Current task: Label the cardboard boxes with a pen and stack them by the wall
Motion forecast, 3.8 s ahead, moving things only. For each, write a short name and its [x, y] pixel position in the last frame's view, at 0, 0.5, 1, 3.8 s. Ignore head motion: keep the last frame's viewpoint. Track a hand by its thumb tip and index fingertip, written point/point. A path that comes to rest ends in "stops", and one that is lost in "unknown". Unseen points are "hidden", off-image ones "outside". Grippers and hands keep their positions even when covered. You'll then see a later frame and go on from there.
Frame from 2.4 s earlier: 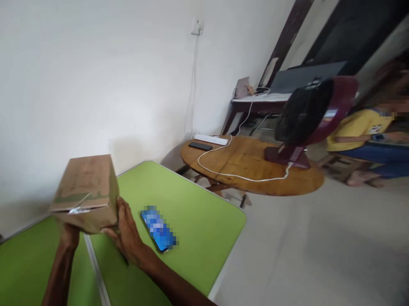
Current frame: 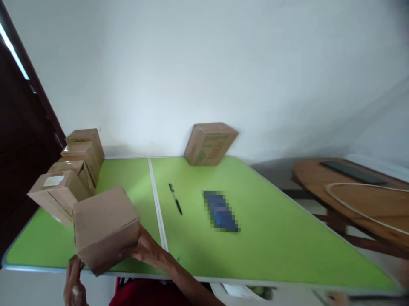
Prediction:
plain cardboard box with dark mark: [106, 229] [156, 218] [160, 228] [179, 222]
black and silver pen: [175, 199] [175, 199] [175, 199] [219, 203]
left hand: [74, 281]/[88, 250] [131, 260]/[135, 205] unknown

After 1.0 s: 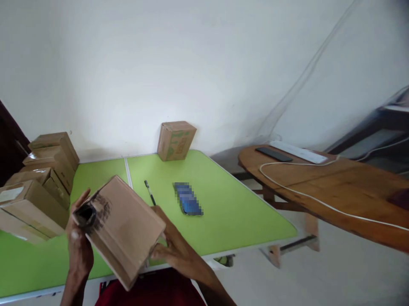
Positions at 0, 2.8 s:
plain cardboard box with dark mark: [120, 229] [145, 220]
black and silver pen: [151, 195] [175, 195]
right hand: [149, 253]/[137, 217] [160, 189]/[155, 192]

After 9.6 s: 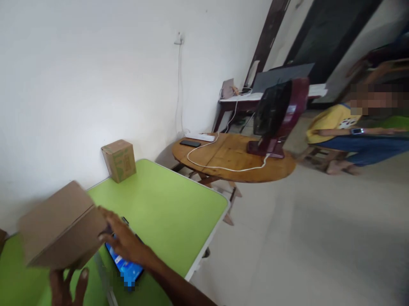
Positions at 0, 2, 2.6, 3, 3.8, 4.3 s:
plain cardboard box with dark mark: [63, 228] [133, 175] stops
left hand: [92, 253]/[74, 241] outside outside outside outside outside/[75, 285]
right hand: [99, 242]/[99, 211] outside/[43, 303] [96, 244]/[67, 277] outside/[56, 263] outside/[62, 294] outside/[88, 272]

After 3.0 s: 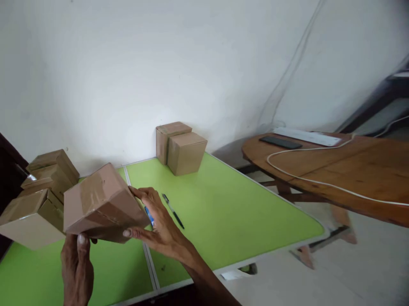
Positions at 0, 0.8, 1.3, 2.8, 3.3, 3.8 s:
narrow cardboard box with white sticker: [104, 207] [132, 252] [148, 258] [155, 280] [154, 279] [151, 271]
black and silver pen: [173, 212] [173, 212] [173, 212] [174, 236] [173, 238] [169, 214]
left hand: [81, 235]/[91, 230] [121, 244]/[98, 210] [139, 239]/[128, 213] [148, 256]/[131, 217] [149, 256]/[132, 218] [143, 252]/[128, 218]
right hand: [119, 232]/[124, 192] [125, 247]/[121, 213] [132, 237]/[136, 211] [150, 234]/[148, 235] [149, 239]/[149, 246] [144, 217]/[149, 225]

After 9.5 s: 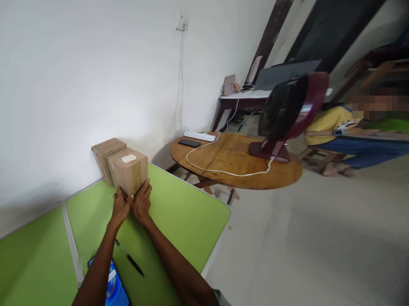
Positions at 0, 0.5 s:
narrow cardboard box with white sticker: [130, 173] [134, 185]
left hand: [131, 193]/[126, 186] outside
right hand: [127, 194]/[148, 180] [123, 240]/[140, 215]

